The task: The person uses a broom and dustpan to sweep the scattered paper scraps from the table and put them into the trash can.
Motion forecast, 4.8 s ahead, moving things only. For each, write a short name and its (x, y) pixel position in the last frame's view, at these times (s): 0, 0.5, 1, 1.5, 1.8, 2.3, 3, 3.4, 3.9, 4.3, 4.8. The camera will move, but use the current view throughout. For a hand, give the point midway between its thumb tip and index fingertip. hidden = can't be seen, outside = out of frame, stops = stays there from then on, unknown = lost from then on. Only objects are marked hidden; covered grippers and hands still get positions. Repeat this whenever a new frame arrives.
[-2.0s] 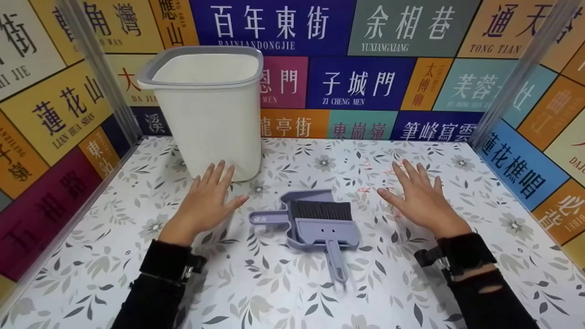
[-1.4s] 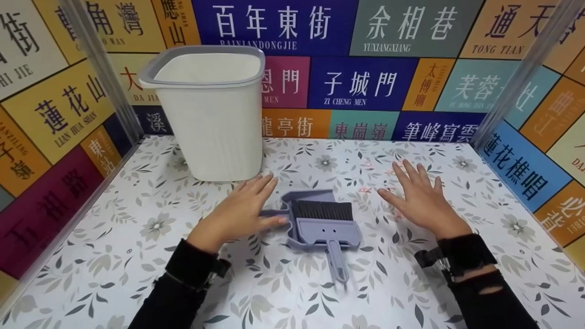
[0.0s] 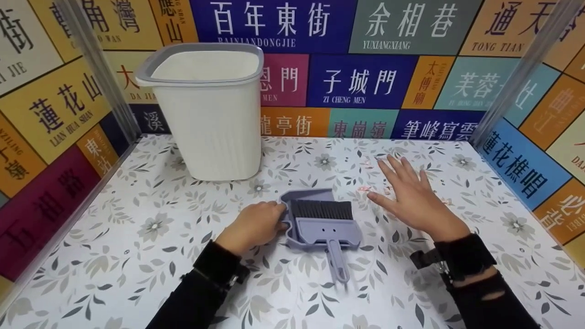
lavender hand broom with black bristles: (327, 228) (327, 228) (326, 227) (327, 227) (325, 227) (323, 225) (346, 204) (359, 213) (352, 211) (366, 205) (386, 204)
right hand: (378, 173) (333, 222) (323, 247) (332, 262) (326, 257) (315, 239) (346, 194) (357, 187) (357, 206) (371, 197) (393, 196)

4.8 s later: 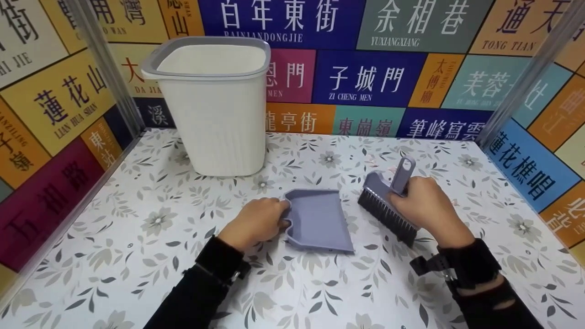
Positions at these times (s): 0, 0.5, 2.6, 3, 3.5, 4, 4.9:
lavender hand broom with black bristles: (391, 203) (390, 193) (445, 200) (427, 201) (432, 194) (427, 193) (405, 208)
pink paper scraps: hidden hidden (406, 204) (404, 207) (398, 213) (398, 213) (394, 216)
right hand: (399, 195) (394, 184) (438, 188) (419, 190) (424, 181) (435, 191) (396, 205)

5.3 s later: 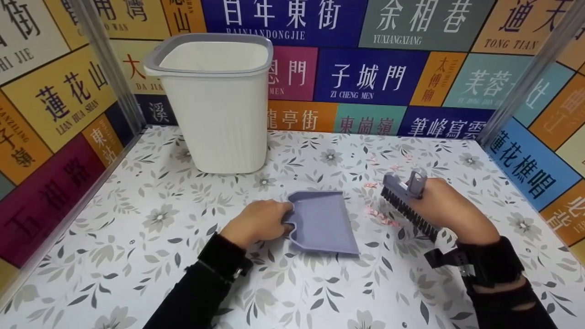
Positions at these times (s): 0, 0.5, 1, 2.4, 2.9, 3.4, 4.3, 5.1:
lavender hand broom with black bristles: (410, 201) (402, 198) (384, 203) (373, 206) (360, 210) (350, 209) (362, 210) (342, 220)
pink paper scraps: (382, 217) (382, 217) (374, 215) (358, 222) (356, 222) (340, 228) (338, 228) (330, 233)
right hand: (404, 193) (400, 196) (381, 204) (381, 212) (371, 218) (357, 211) (378, 214) (354, 224)

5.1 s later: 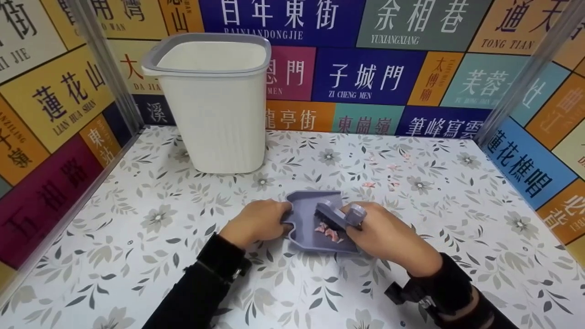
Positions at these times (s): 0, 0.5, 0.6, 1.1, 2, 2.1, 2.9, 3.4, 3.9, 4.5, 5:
lavender hand broom with black bristles: (340, 219) (364, 196) (370, 194) (354, 207) (333, 217) (342, 206) (328, 229) (317, 225) (332, 213) (391, 205) (394, 204)
pink paper scraps: (328, 232) (327, 236) (324, 235) (324, 236) (322, 238) (322, 239) (322, 238) (311, 239) stops
right hand: (352, 223) (369, 196) (376, 197) (365, 211) (344, 219) (349, 210) (337, 229) (331, 228) (349, 213) (397, 187) (400, 185)

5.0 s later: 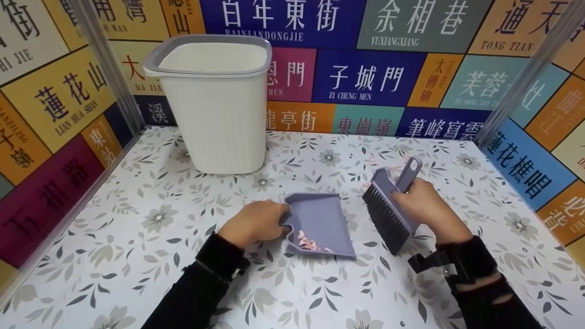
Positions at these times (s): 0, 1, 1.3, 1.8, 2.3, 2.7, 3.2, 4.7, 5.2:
lavender plastic dustpan: (316, 225) (301, 185) (296, 168) (259, 90) (208, 43) (185, 25) (185, 29) (215, 24) (204, 26)
pink paper scraps: (309, 243) (294, 208) (283, 192) (244, 109) (224, 90) (209, 75) (192, 58) hidden hidden
left hand: (294, 223) (271, 189) (259, 170) (221, 87) (174, 42) (147, 32) (152, 39) (185, 19) (175, 35)

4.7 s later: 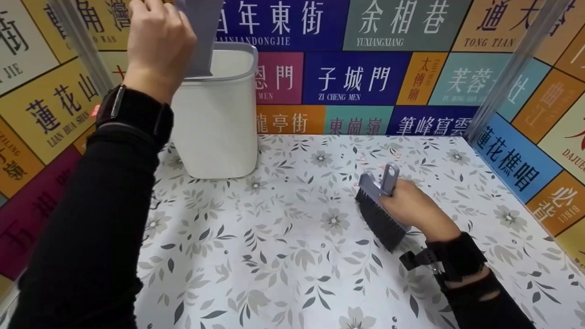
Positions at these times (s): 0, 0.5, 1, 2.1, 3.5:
lavender plastic dustpan: (198, 33) (188, 35) (194, 27) (289, 133) (302, 213)
left hand: (169, 29) (160, 45) (156, 45) (247, 138) (271, 213)

